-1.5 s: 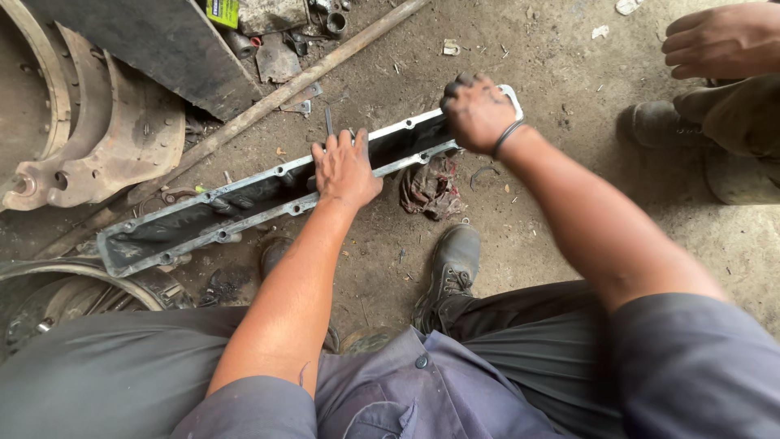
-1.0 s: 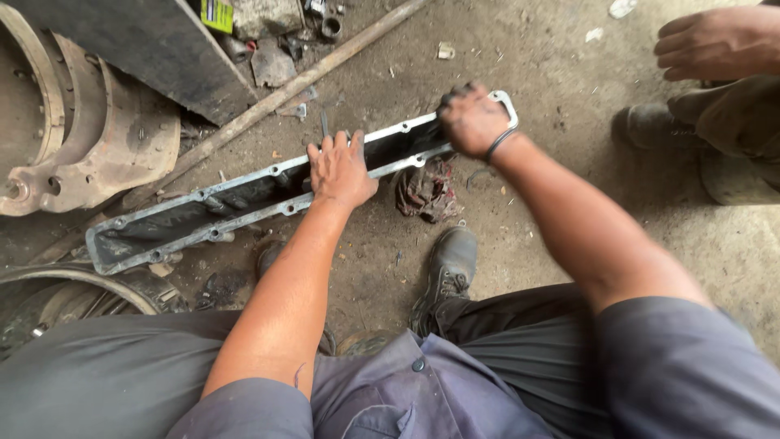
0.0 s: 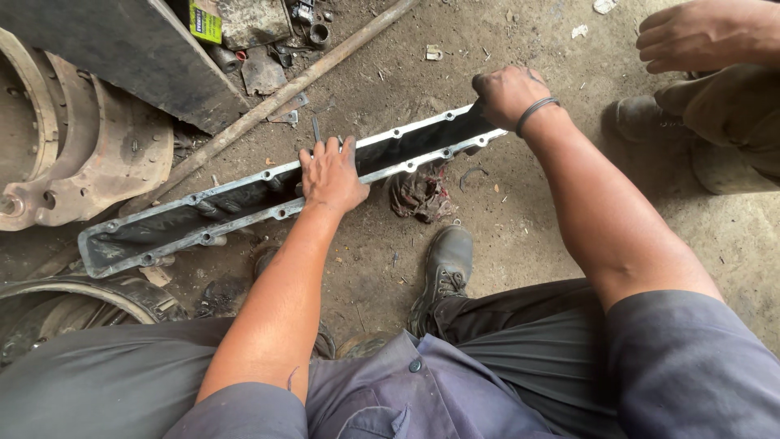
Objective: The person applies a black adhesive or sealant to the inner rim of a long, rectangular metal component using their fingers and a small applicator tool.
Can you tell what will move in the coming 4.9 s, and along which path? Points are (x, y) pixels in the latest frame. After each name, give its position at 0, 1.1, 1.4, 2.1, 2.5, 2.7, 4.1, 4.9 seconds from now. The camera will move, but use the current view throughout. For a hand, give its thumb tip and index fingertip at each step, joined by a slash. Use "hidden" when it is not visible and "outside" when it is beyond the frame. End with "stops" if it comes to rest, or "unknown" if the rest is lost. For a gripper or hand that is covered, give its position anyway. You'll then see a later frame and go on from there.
long rectangular metal valve cover: (296, 183) (312, 179) (305, 181) (303, 176) (300, 177) (300, 175) stops
small black folded pad: (480, 83) (476, 97) (472, 104) (491, 110) (483, 112) (484, 103) (480, 98) (478, 98)
left hand: (361, 190)/(349, 141) (366, 195)/(352, 129) (404, 186)/(375, 126) (402, 185)/(380, 126) (401, 182)/(377, 124) (401, 181)/(378, 123) stops
right hand: (486, 95)/(484, 97) (480, 109)/(479, 106) (471, 118)/(473, 115) (478, 125)/(478, 130) (479, 120)/(473, 119) (478, 124)/(471, 120) (472, 119)/(470, 116) (474, 116)/(473, 116)

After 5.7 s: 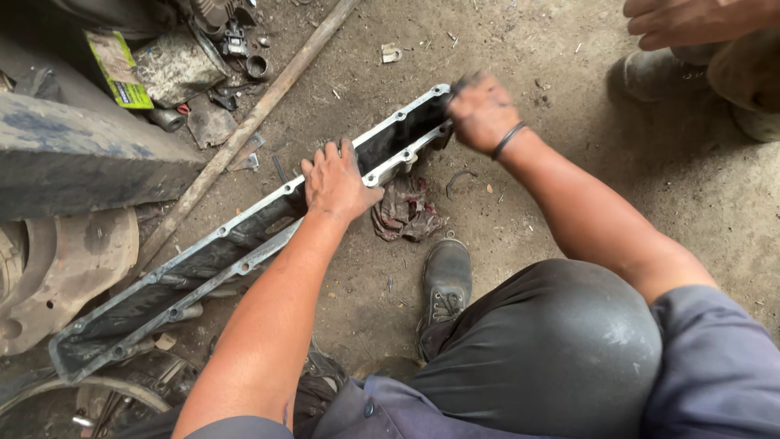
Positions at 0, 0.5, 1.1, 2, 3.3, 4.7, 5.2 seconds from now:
long rectangular metal valve cover: (274, 218) (276, 219) (277, 218) (276, 218) (276, 222) (298, 230) (305, 225)
small black folded pad: (458, 88) (460, 81) (460, 76) (454, 75) (443, 81) (477, 98) (476, 109)
left hand: (380, 197)/(343, 143) (380, 195)/(343, 141) (381, 195)/(343, 141) (381, 195)/(341, 142) (382, 195)/(342, 143) (367, 208)/(359, 149) (362, 206)/(362, 142)
right hand: (462, 103)/(455, 105) (468, 94)/(459, 96) (457, 89)/(443, 89) (448, 87)/(454, 82) (432, 94)/(441, 92) (460, 112)/(471, 113) (463, 122)/(472, 118)

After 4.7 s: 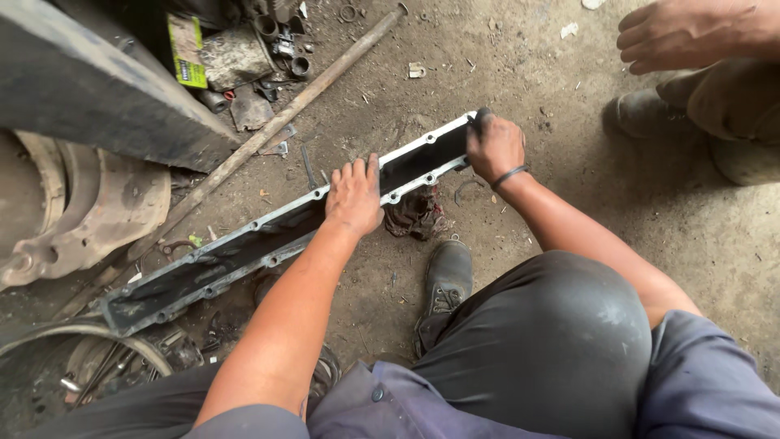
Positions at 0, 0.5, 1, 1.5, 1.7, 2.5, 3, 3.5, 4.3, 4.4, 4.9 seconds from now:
long rectangular metal valve cover: (305, 222) (311, 218) (306, 215) (302, 224) (303, 231) (303, 245) (303, 243) (295, 248) (297, 246) (293, 249) (284, 239)
small black folded pad: (481, 118) (479, 129) (538, 62) (461, 146) (485, 143) (469, 192) (441, 185) hidden hidden hidden (487, 167)
left hand: (371, 208)/(371, 152) (368, 206)/(375, 146) (358, 218)/(351, 163) (341, 221)/(351, 173) (369, 238)/(351, 175) (386, 245)/(367, 190) (382, 241)/(366, 187) (374, 231)/(368, 191) (379, 223)/(375, 190) (377, 229)/(372, 194) (369, 223)/(354, 171)
right hand: (465, 129)/(475, 131) (467, 139)/(475, 136) (545, 58)/(541, 50) (463, 145)/(466, 137) (490, 149)/(491, 147) (480, 172)/(487, 168) (442, 198)/(448, 200) (460, 212)/(466, 218) (423, 224)/(432, 225) (465, 205)/(477, 209) (483, 184)/(488, 180)

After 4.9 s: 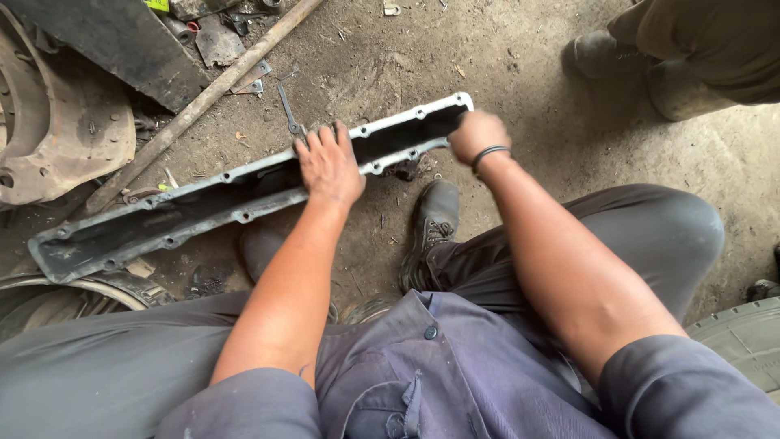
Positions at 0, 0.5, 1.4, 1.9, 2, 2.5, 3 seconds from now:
long rectangular metal valve cover: (261, 189) (264, 163) (288, 155) (271, 155) (268, 154) (284, 158) (249, 160)
small black folded pad: (462, 118) (484, 98) (482, 93) (474, 93) (473, 93) (486, 99) hidden
left hand: (349, 174)/(334, 119) (358, 167)/(340, 118) (166, 101)/(118, 103) outside outside/(11, 223) (41, 235)/(33, 252) outside
right hand: (458, 135)/(463, 132) (465, 108)/(470, 108) (453, 115)/(458, 109) (444, 116)/(449, 108) (446, 115)/(450, 107) (457, 105)/(460, 100) (463, 101)/(462, 107)

